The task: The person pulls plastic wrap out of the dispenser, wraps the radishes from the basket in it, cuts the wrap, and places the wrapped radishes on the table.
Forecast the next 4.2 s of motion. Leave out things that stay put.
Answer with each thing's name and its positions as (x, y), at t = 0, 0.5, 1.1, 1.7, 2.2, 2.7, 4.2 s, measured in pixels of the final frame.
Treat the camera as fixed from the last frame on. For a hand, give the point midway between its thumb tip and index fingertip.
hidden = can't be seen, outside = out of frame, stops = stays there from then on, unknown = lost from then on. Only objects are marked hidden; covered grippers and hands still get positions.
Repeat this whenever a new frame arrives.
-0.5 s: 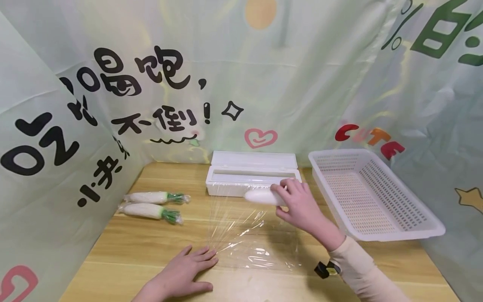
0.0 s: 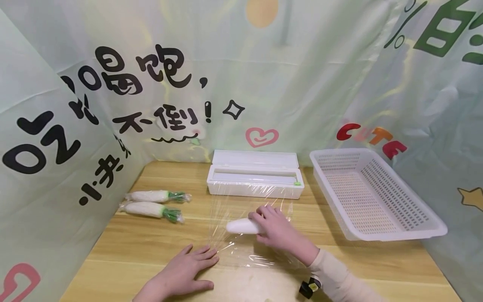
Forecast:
sheet of clear plastic wrap: (254, 231) (254, 230) (252, 229) (253, 228) (253, 228) (253, 224) (254, 218)
right hand: (256, 228) (253, 235) (257, 234) (296, 245) (301, 269) (302, 254) (299, 230)

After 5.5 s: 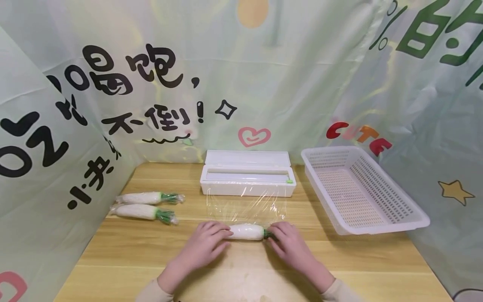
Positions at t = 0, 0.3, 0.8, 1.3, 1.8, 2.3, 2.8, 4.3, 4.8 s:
white radish with green stalks: (250, 232) (248, 231) (248, 225) (249, 218) (249, 212) (249, 208) (250, 204) (253, 197) (252, 194)
sheet of clear plastic wrap: (248, 215) (247, 214) (247, 211) (248, 207) (249, 204) (249, 202) (249, 198) (252, 193) (252, 189)
left hand: (235, 240) (242, 243) (243, 232) (247, 228) (247, 222) (247, 223) (247, 215) (244, 207) (253, 200)
right hand: (272, 237) (258, 243) (258, 233) (258, 223) (259, 222) (258, 217) (261, 215) (287, 184) (291, 179)

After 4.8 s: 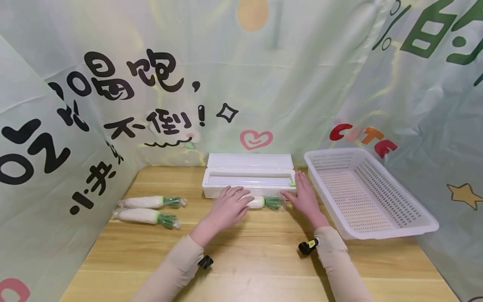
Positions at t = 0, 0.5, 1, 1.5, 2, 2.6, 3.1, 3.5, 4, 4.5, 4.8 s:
small green slide cutter: (292, 185) (292, 185) (290, 185) (290, 184) (286, 185) (284, 185) (274, 184) (254, 183) (247, 183) (234, 183) (224, 183)
left hand: (255, 204) (281, 193) (296, 184) (296, 185) (291, 185) (290, 185) (279, 185) (259, 184) (252, 184) (239, 184) (228, 184)

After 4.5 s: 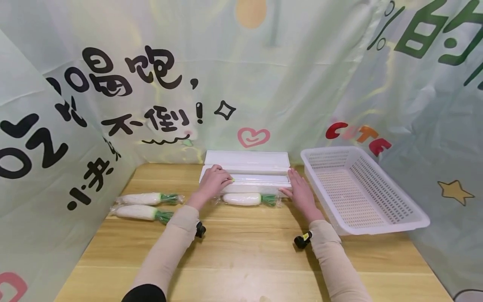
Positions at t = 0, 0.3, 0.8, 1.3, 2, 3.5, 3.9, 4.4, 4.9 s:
small green slide cutter: (232, 180) (221, 180) (212, 180) (203, 180) stops
left hand: (236, 181) (225, 181) (215, 181) (206, 181) (211, 180) (215, 185) (216, 188) (216, 199) (220, 203)
right hand: (289, 180) (289, 180) (289, 181) (289, 180) (288, 181) (286, 191) (285, 190) (285, 202) (282, 206)

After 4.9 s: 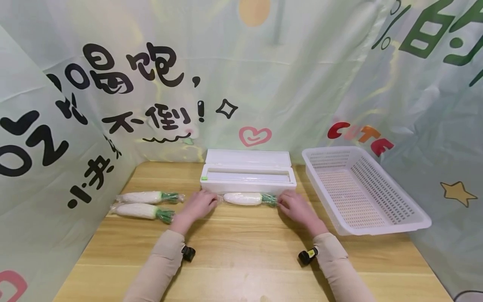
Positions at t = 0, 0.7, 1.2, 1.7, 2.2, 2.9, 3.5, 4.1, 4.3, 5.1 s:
white radish with green stalks: (250, 199) (251, 202) (250, 206) stops
sheet of clear plastic wrap: (249, 199) (251, 202) (250, 206) stops
left hand: (221, 203) (223, 205) (222, 205) (220, 203) (220, 207) (220, 209) stops

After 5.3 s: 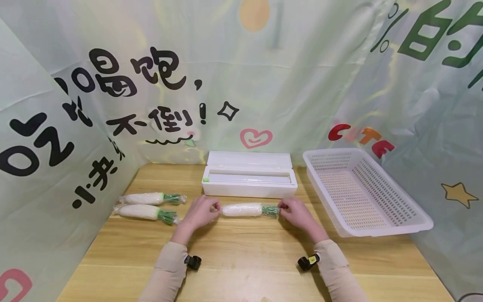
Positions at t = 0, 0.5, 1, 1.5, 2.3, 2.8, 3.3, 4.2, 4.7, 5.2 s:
white radish with green stalks: (250, 210) (250, 211) (249, 209) (248, 211) (243, 218) (230, 225) (212, 232) (171, 234) (155, 233) (145, 231)
sheet of clear plastic wrap: (250, 210) (250, 211) (249, 209) (248, 211) (243, 218) (230, 225) (212, 232) (171, 234) (155, 233) (145, 231)
left hand: (223, 214) (224, 215) (222, 210) (222, 213) (215, 221) (201, 229) (182, 233) (142, 230) (130, 227) (122, 227)
right hand: (284, 211) (283, 214) (283, 213) (281, 214) (275, 219) (264, 226) (246, 234) (204, 241) (188, 238) (176, 237)

